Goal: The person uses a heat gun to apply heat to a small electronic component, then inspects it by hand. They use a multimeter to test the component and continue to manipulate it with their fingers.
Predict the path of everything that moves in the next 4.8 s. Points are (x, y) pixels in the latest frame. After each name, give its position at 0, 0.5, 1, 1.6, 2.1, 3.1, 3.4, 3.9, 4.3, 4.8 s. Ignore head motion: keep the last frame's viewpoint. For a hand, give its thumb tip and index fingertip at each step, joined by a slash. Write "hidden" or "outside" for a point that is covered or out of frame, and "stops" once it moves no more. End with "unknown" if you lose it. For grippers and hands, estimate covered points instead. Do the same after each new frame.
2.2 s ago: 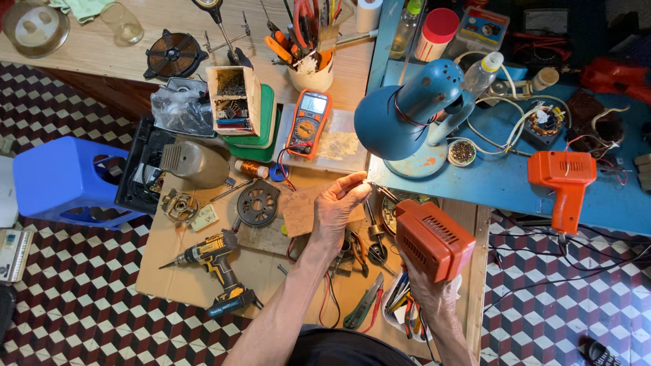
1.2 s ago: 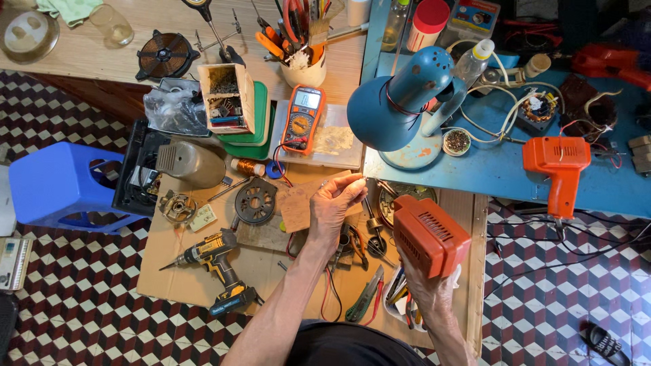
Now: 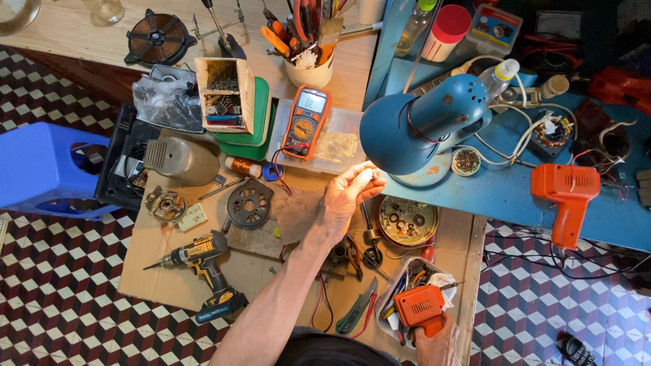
right hand: (418, 326)/(445, 313) (418, 326)/(446, 314) (417, 325)/(445, 313) (418, 326)/(445, 313) (423, 322)/(448, 305) (378, 186)/(380, 170) (379, 184)/(380, 171) (380, 185)/(382, 175) (381, 185)/(384, 176) (386, 187)/(382, 177)

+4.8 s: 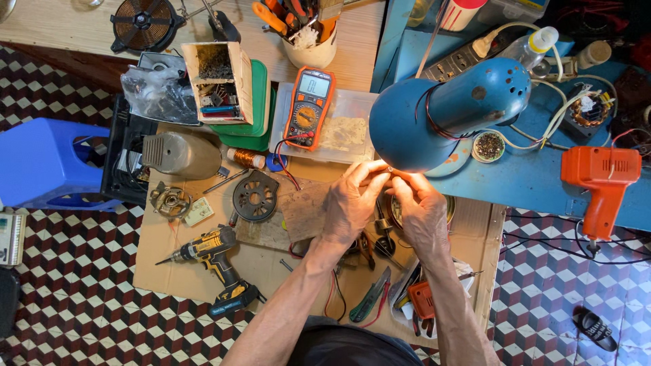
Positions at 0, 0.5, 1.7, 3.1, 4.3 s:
tiny electronic component: (391, 172) (393, 173) (390, 173) (411, 211) (346, 263)
left hand: (385, 176)/(385, 163) (388, 180)/(387, 166) (383, 177)/(382, 152) (403, 221)/(389, 179) (330, 263)/(335, 257)
right hand: (398, 181)/(394, 169) (402, 172)/(398, 165) (402, 175)/(397, 170) (421, 210)/(410, 199) (365, 266)/(355, 259)

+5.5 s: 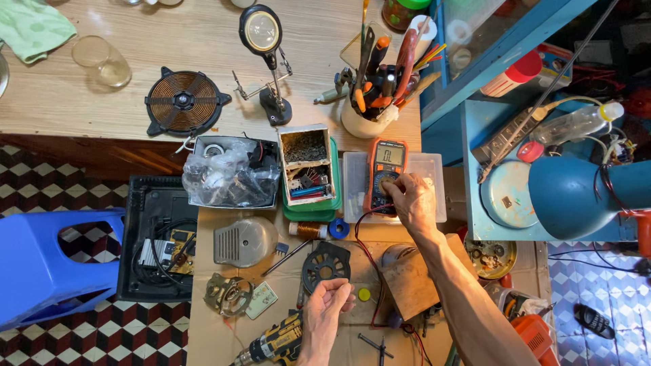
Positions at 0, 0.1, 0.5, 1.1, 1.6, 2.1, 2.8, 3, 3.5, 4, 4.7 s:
tiny electronic component: hidden hidden hidden hidden hidden hidden hidden hidden (425, 326) (464, 293) (463, 287)
orange digital multimeter: (387, 176) (384, 176) (387, 173) (385, 180) (398, 198) stops
red multimeter probe: (476, 364) (476, 364) (476, 364) (476, 364) (476, 364) (476, 364) (470, 354) (460, 352) outside outside outside
black multimeter probe: (381, 353) (381, 353) (381, 353) (381, 353) (381, 353) (385, 362) outside outside outside outside outside
left hand: (344, 286)/(346, 284) (347, 283)/(349, 282) (356, 271)/(358, 274) (363, 245)/(345, 238) (351, 228)/(344, 248) (314, 319)/(307, 321) outside/(367, 358) (372, 361)/(377, 355) (419, 335)/(421, 318) (458, 303)/(457, 288) (459, 294)/(452, 275)
right hand: (383, 185)/(393, 190) (383, 184)/(394, 189) (387, 179)/(392, 187) (385, 181)/(393, 189) (417, 353)/(415, 349) (363, 349)/(378, 336) (445, 351)/(456, 349) (440, 348)/(450, 350) outside (498, 354)/(480, 340) (484, 341)/(466, 324)

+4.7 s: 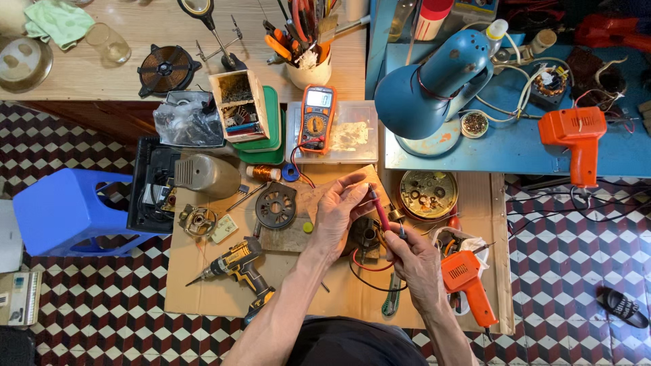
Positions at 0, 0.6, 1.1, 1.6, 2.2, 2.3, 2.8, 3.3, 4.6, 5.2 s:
tiny electronic component: (369, 186) (367, 193) (365, 193) (361, 193) (352, 197) (351, 198) (349, 197) (342, 191) stops
red multimeter probe: (380, 211) (370, 218) (361, 218) (356, 223) (348, 227) (348, 228) (347, 215) (346, 211) (345, 214) (343, 217)
black multimeter probe: (398, 228) (378, 223) (368, 220) hidden hidden hidden (354, 223) (359, 210) hidden hidden
left hand: (361, 188)/(363, 178) (360, 196)/(358, 184) (359, 197)/(357, 186) (355, 197)/(353, 187) (345, 201)/(343, 191) (344, 201)/(343, 191) (341, 201)/(338, 189) (334, 194)/(331, 183) (332, 193)/(328, 182) (335, 194)/(332, 186)
right hand: (392, 236)/(384, 227) (381, 202)/(372, 193) (371, 200)/(371, 192) (367, 199)/(367, 193) (356, 202)/(357, 201) (356, 203)/(356, 201) (358, 205)/(356, 202) (355, 205)/(356, 204) (362, 204)/(356, 203) (348, 200)/(346, 190)

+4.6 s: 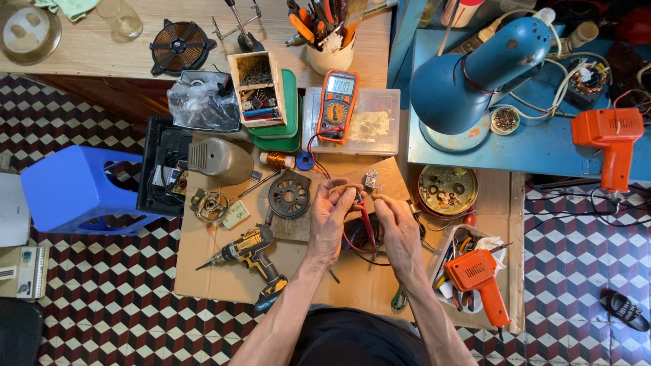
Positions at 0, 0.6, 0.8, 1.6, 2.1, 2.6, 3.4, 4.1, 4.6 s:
left hand: (351, 191)/(346, 180) (354, 193)/(351, 185) stops
right hand: (380, 205)/(373, 203) (367, 200)/(364, 190) (366, 201)/(365, 191) (367, 198)/(366, 191) (367, 201)/(366, 193) (366, 199)/(366, 190) stops

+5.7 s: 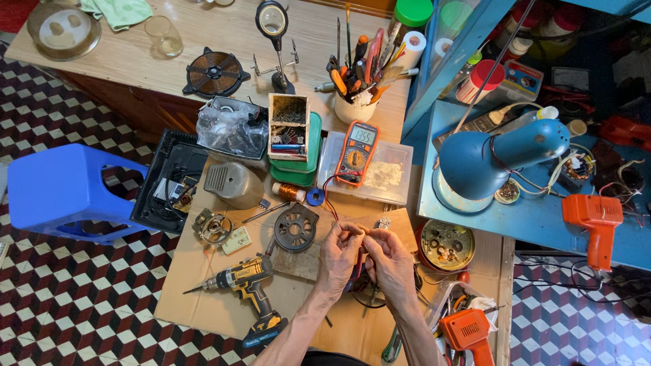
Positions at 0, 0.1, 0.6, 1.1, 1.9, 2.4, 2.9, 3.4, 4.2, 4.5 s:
tiny electronic component: (364, 235) (364, 235) (364, 235) (361, 245) (355, 261) (395, 266) hidden hidden hidden hidden
red multimeter probe: (359, 262) (359, 262) (359, 262) (367, 272) (367, 316) stops
black multimeter probe: hidden hidden hidden (373, 277) hidden hidden (341, 320) stops
small silver metal switch component: (384, 224) (384, 224) (384, 224) (384, 224) (384, 224) (384, 224) (384, 224) (368, 229) (435, 204) (436, 200)
left hand: (359, 235)/(359, 234) (359, 235)/(358, 233) (359, 236)/(357, 234) (354, 247)/(353, 238) (347, 258)/(355, 264) (390, 260)/(389, 279) (364, 275)/(368, 282) (364, 242)/(356, 220) (410, 219)/(422, 209) (410, 209)/(418, 208)
right hand: (368, 239)/(366, 233) (368, 240)/(366, 233) (368, 240)/(366, 234) (357, 278)/(356, 270) (362, 268)/(359, 262) (399, 274)/(399, 270) (490, 196)/(491, 193) (475, 257)/(470, 252) (428, 222)/(428, 214) (426, 216)/(426, 211)

